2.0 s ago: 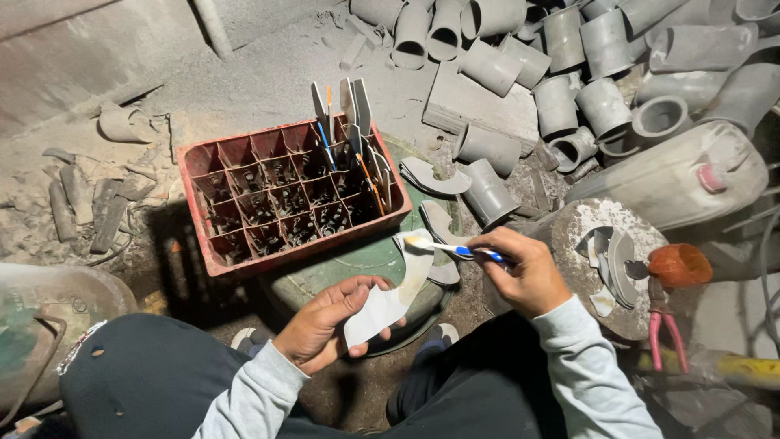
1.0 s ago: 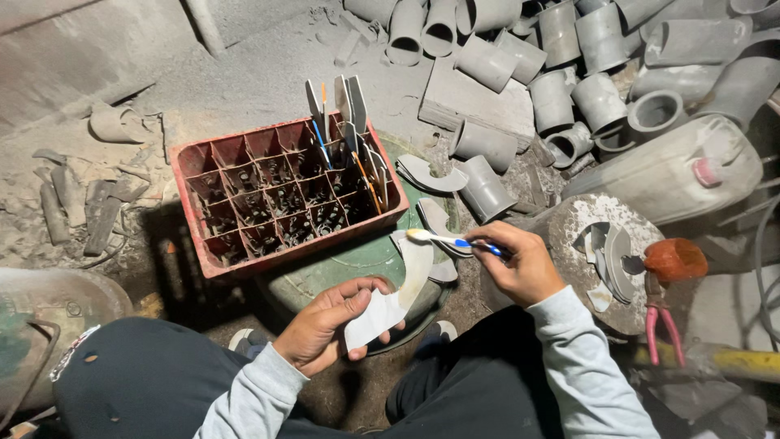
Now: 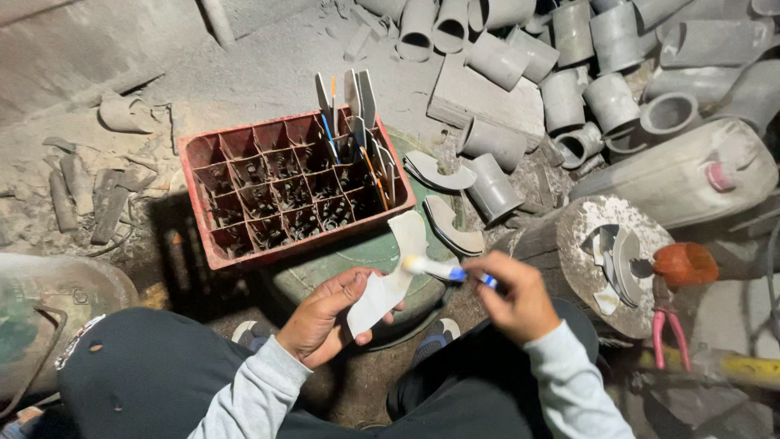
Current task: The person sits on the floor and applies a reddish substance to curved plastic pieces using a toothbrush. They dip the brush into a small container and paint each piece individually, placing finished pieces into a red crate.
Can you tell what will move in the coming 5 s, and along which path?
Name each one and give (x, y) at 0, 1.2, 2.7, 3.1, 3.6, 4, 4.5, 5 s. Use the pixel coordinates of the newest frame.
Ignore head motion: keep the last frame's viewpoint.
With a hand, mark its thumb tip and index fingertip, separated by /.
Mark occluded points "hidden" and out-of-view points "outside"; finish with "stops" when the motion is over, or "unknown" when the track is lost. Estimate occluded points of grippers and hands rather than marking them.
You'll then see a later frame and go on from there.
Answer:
blue and white toothbrush: (452, 273) (451, 285) (448, 246) (402, 283) (424, 303) (465, 270) (439, 269) (443, 272)
curved grey plastic piece: (396, 278) (377, 310) (370, 272) (357, 261) (356, 259) (361, 261) (371, 274) (375, 275)
left hand: (358, 275)/(384, 275) (355, 285)/(381, 283) (345, 293)/(368, 271) (336, 283)/(359, 256) (336, 281)/(358, 254) (342, 278)/(363, 259) (352, 283)/(376, 271) (356, 286)/(378, 275)
right hand: (478, 285)/(465, 266) (432, 315)/(429, 278) (460, 259)/(459, 246) (426, 294)/(419, 277) (451, 319)/(445, 294) (491, 283)/(489, 272) (473, 280)/(461, 262) (477, 292)/(466, 274)

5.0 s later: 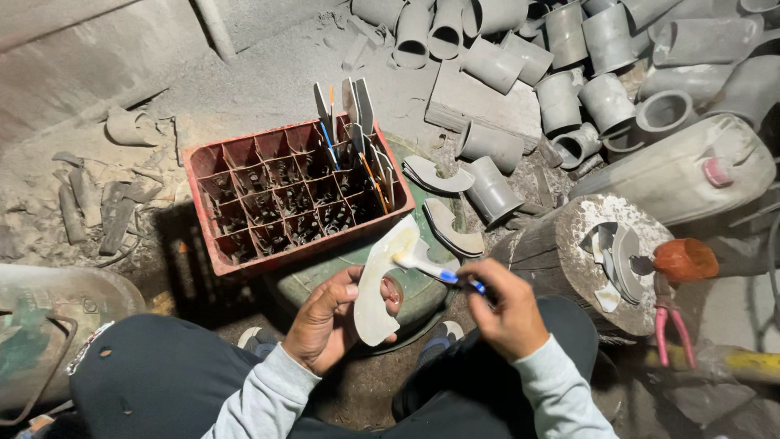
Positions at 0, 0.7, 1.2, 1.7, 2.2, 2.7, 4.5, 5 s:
blue and white toothbrush: (442, 274) (464, 256) (432, 280) (466, 246) (442, 285) (472, 260) hidden hidden
curved grey plastic piece: (374, 278) (389, 295) (389, 291) (377, 284) (376, 285) (378, 292) (361, 226) (356, 225)
left hand: (355, 288)/(377, 278) (368, 304)/(391, 288) (370, 301)/(392, 288) (356, 291)/(380, 279) (354, 287)/(380, 280) (355, 297)/(384, 285) (363, 281)/(352, 262) (358, 280)/(343, 262)
right hand: (476, 293)/(465, 275) (489, 270)/(480, 255) (469, 289)/(458, 268) (491, 265)/(488, 249) (471, 294)/(462, 277) (493, 272)/(486, 257) unknown

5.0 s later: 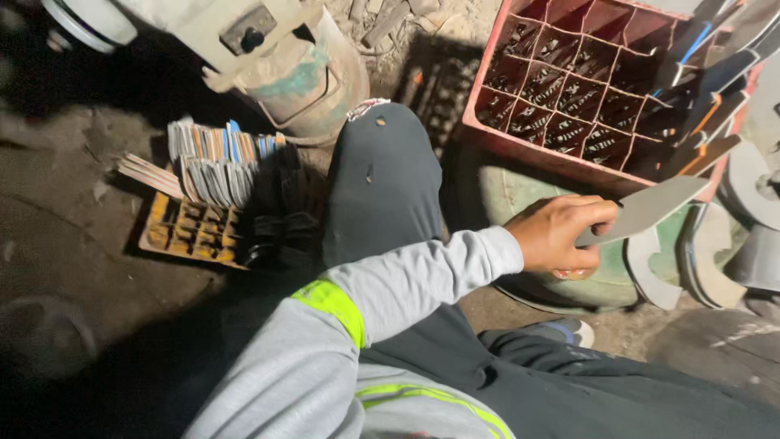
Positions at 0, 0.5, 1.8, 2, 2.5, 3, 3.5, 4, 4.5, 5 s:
blue and white toothbrush: hidden hidden outside outside (720, 46) (703, 68) outside outside outside (596, 297)
curved grey plastic piece: (646, 207) (675, 180) (742, 71) (718, 79) (681, 99) (677, 106) (709, 108) stops
curved grey plastic piece: (612, 292) (612, 292) (612, 292) (612, 292) (612, 292) (612, 292) (612, 292) (589, 288) (608, 290) (556, 230)
left hand: (593, 258)/(597, 231) (603, 239)/(600, 215) (639, 142)/(631, 71) (639, 141)/(633, 68) (641, 145)/(637, 71) (644, 148)/(644, 77) (632, 166)/(643, 121) (601, 278)/(607, 280) (594, 286)/(620, 285) (573, 260)/(586, 241)

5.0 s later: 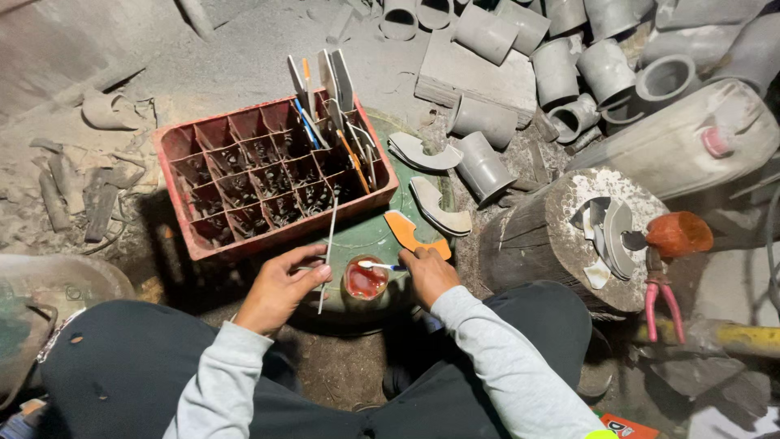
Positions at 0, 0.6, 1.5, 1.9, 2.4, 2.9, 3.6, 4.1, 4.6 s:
blue and white toothbrush: (392, 267) (410, 282) (390, 224) (411, 213) (417, 209) (413, 216) (377, 237) (372, 238) (391, 224)
curved grey plastic piece: (329, 250) (331, 240) (335, 242) (338, 239) (341, 243) (335, 237) (332, 230) (338, 238) (334, 232)
left hand: (326, 272)/(329, 249) (321, 257)/(328, 239) (314, 249)/(346, 247) (317, 248)/(348, 250) (322, 253)/(352, 253) (313, 246)/(345, 244) (311, 242)/(343, 246) (319, 250)/(348, 254) (314, 248)/(346, 248)
right hand: (415, 272)/(404, 257) (426, 291)/(427, 279) (420, 232)/(414, 221) (421, 234)/(418, 223) (432, 226)/(428, 215) (439, 232)/(434, 220) (415, 251)/(404, 237) (409, 253)/(400, 235) (425, 244)/(419, 229)

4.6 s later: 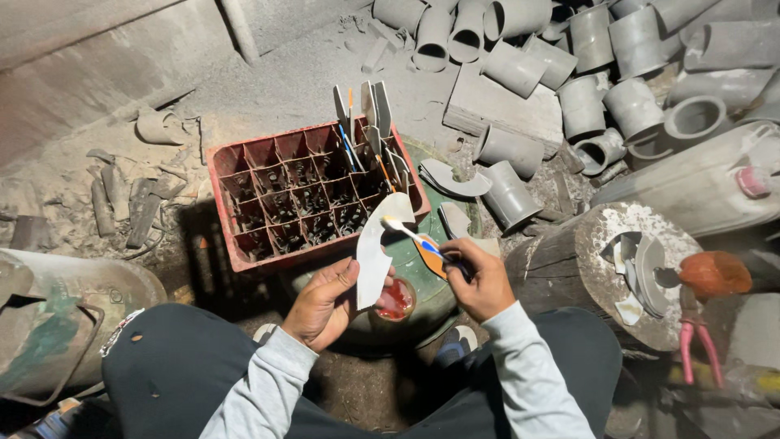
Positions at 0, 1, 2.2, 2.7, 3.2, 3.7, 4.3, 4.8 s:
blue and white toothbrush: (423, 243) (419, 251) (431, 252) (462, 260) (449, 245) (411, 290) (436, 312) (459, 299)
curved grey plastic piece: (370, 248) (369, 249) (361, 261) (391, 260) (388, 291) (367, 257) (371, 251) (375, 255)
left hand: (352, 262)/(381, 264) (349, 260)/(376, 264) (377, 287)/(375, 253) (365, 297)/(341, 272) (346, 319)/(366, 285) (340, 294)/(345, 260) (343, 288)/(347, 258) (346, 289)/(347, 261)
right hand: (457, 264)/(451, 249) (451, 265)/(442, 252) (400, 301)/(405, 264) (437, 282)/(438, 259) (446, 295)/(438, 254) (435, 306)/(429, 287) (455, 329)/(456, 312) (477, 310)/(480, 299)

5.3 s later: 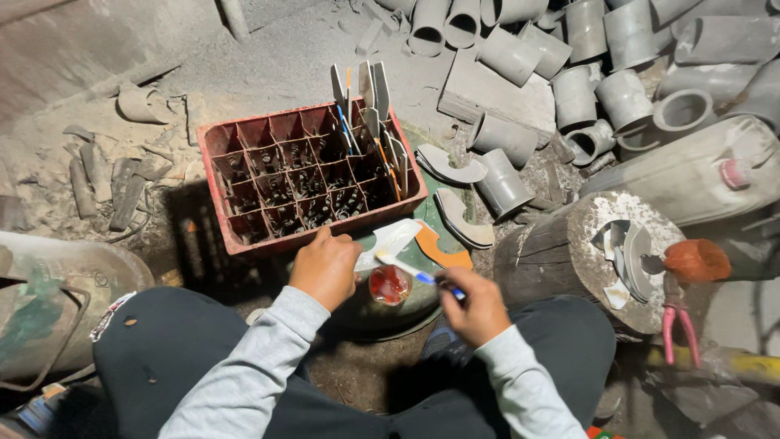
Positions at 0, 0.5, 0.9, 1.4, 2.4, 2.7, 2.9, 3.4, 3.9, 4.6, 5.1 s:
blue and white toothbrush: (419, 276) (413, 281) (434, 261) (437, 262) (439, 261) (469, 255) (450, 252) (446, 254) (426, 273) (436, 269) (474, 244)
curved grey plastic piece: (385, 245) (390, 244) (398, 248) (406, 258) (404, 260) (402, 256) (401, 253) stops
left hand: (351, 276)/(354, 259) (355, 276)/(356, 262) (362, 280)/(366, 262) (362, 289)/(370, 270) (360, 282)/(368, 274) (359, 282)/(368, 270) (360, 277)/(367, 266) (357, 272)/(368, 257) (357, 272)/(366, 262) (368, 281)/(373, 262) (358, 274)/(369, 260)
right hand: (447, 287)/(444, 274) (445, 290)/(443, 278) (457, 274)/(456, 264) (457, 275)/(456, 264) (467, 272)/(461, 260) (489, 269)/(491, 259) (470, 266)/(471, 256) (465, 268)/(465, 259) (454, 285)/(451, 273) (464, 277)/(463, 267) (484, 261)/(485, 254)

